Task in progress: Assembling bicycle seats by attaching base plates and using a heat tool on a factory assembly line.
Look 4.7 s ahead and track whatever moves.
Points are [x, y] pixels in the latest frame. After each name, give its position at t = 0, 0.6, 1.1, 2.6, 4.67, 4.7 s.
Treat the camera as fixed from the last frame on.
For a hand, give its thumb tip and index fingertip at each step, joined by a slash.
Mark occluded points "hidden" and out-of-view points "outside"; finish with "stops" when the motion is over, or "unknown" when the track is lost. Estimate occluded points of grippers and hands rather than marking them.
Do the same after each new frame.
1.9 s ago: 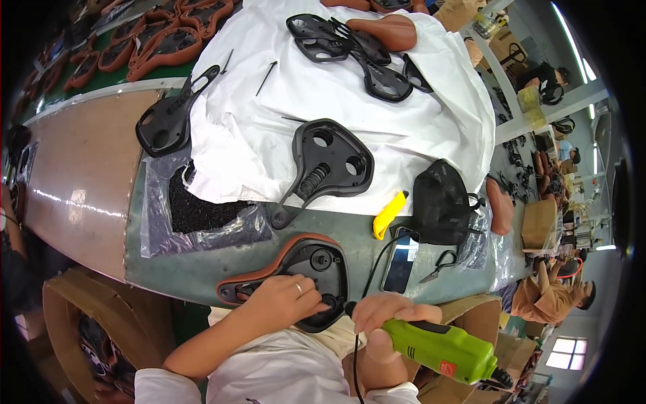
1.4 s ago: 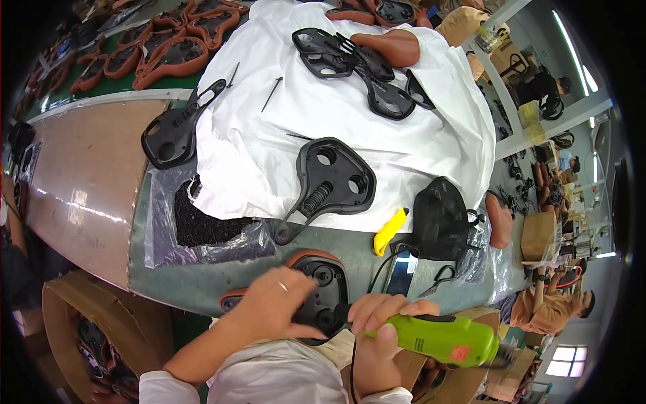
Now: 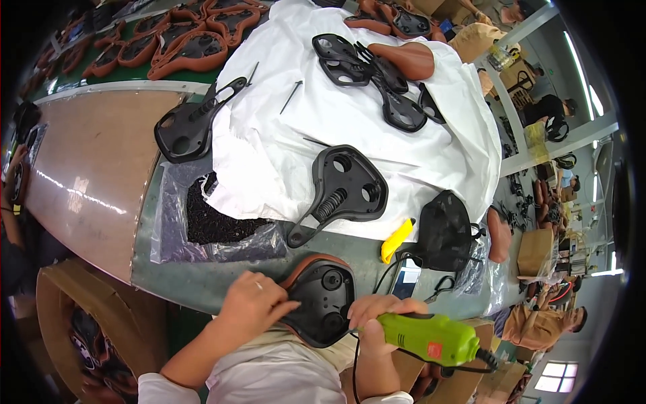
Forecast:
green electric screwdriver: [426, 336] [433, 375] [431, 382] [381, 401] [403, 316] [401, 316]
brown bicycle seat with black base plate: [313, 299] [310, 299] [308, 299] [302, 299] [297, 297] [296, 296]
left hand: [294, 306]/[281, 301] [311, 336]/[311, 329] [311, 341]/[309, 329] [319, 316]/[312, 314] [306, 291]/[287, 283] [306, 291]/[287, 284]
right hand: [362, 321]/[398, 303] [370, 372]/[411, 344] [360, 377]/[403, 351] [321, 379]/[355, 364] [334, 289]/[376, 271] [332, 290]/[372, 272]

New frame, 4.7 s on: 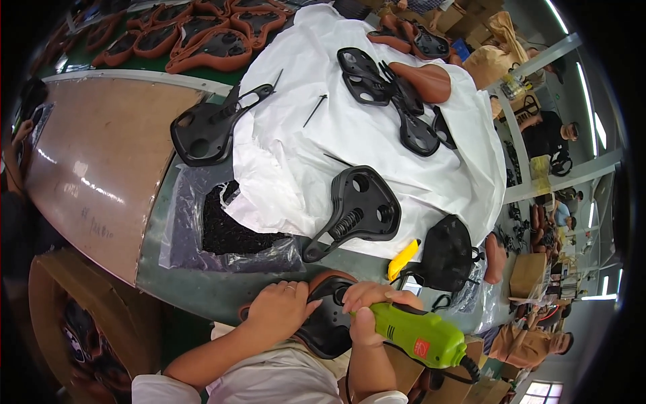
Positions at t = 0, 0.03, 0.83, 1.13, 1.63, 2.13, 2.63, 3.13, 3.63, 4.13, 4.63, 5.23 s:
green electric screwdriver: [416, 334] [414, 334] outside outside outside outside [425, 401] [405, 371] [440, 369] [446, 366] [448, 381] outside
brown bicycle seat with black base plate: [321, 314] [320, 314] [374, 322] [500, 389] hidden hidden hidden hidden hidden hidden hidden hidden
brown bicycle seat: [216, 48] [216, 48] [216, 48] [216, 48] [216, 48] [216, 48] [216, 48] [216, 48] [216, 48] [211, 49] [252, 123] [334, 312]
left hand: [317, 304]/[298, 296] [317, 304]/[299, 296] [339, 305]/[328, 287] [349, 334]/[349, 325] [240, 223]/[235, 221] [236, 229]/[229, 230] [241, 229]/[228, 234] [310, 346]/[307, 337] [251, 170]/[252, 154] [219, 82]/[219, 62] [244, 177]/[230, 149] [336, 253]/[329, 234]
right hand: [354, 307]/[395, 293] [352, 308]/[391, 294] outside outside outside outside/[426, 396] [375, 402]/[421, 387] [351, 366]/[355, 358] [402, 369]/[425, 344] [407, 357]/[428, 342] [419, 371]/[439, 354] [448, 396]/[459, 380]

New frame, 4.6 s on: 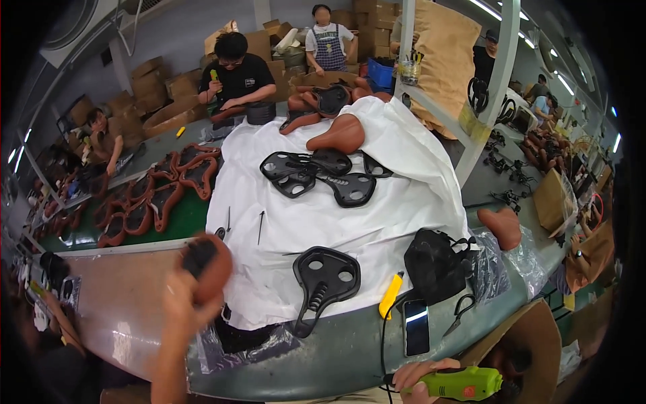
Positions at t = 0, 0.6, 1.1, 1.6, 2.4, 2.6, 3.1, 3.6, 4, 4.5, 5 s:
green electric screwdriver: [459, 384] [492, 399] [491, 403] [490, 399] [459, 402] outside outside [335, 390] [343, 400] [404, 375] [406, 372]
brown bicycle seat: [205, 269] [335, 366] [335, 366] [335, 366] [334, 368] [347, 364] [356, 354] [355, 352] [349, 356] [328, 373] [328, 373]
black plastic base plate: [324, 283] [322, 281] [314, 299] [345, 370] [337, 369] [350, 363] [359, 354] [359, 351] [353, 355] [332, 373] [332, 373]
black plastic base plate: hidden hidden [325, 306] [309, 312] stops
left hand: [221, 300]/[201, 288] [321, 322]/[305, 311] [298, 336]/[279, 321] [315, 391]/[305, 367] [295, 395]/[289, 374] [309, 393]/[304, 372] [323, 388]/[318, 367] [324, 388]/[311, 361] [323, 392]/[310, 369] [262, 352]/[254, 346] [254, 331]/[247, 335]
right hand: [414, 387]/[436, 364] [468, 397]/[483, 374] [470, 402]/[481, 378] [468, 396]/[483, 370] outside/[449, 376] outside/[422, 384] [309, 402]/[327, 383] [296, 392]/[301, 377] outside/[304, 388] [360, 376]/[382, 353] [358, 376]/[382, 354]

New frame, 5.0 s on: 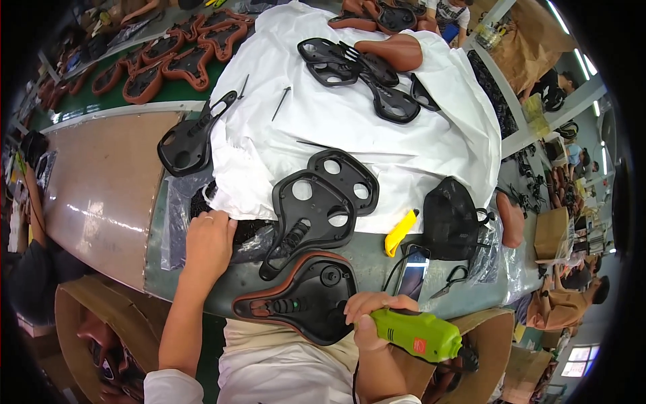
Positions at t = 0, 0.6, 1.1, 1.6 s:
green electric screwdriver: [416, 333] [424, 365] [434, 378] [431, 349]
left hand: [230, 226]/[219, 229] [311, 333]/[306, 326] [295, 310]/[288, 284] [232, 237]/[227, 238]
right hand: [357, 321]/[393, 301] [357, 362]/[392, 336] [378, 368]/[408, 344] [376, 333]/[410, 318]

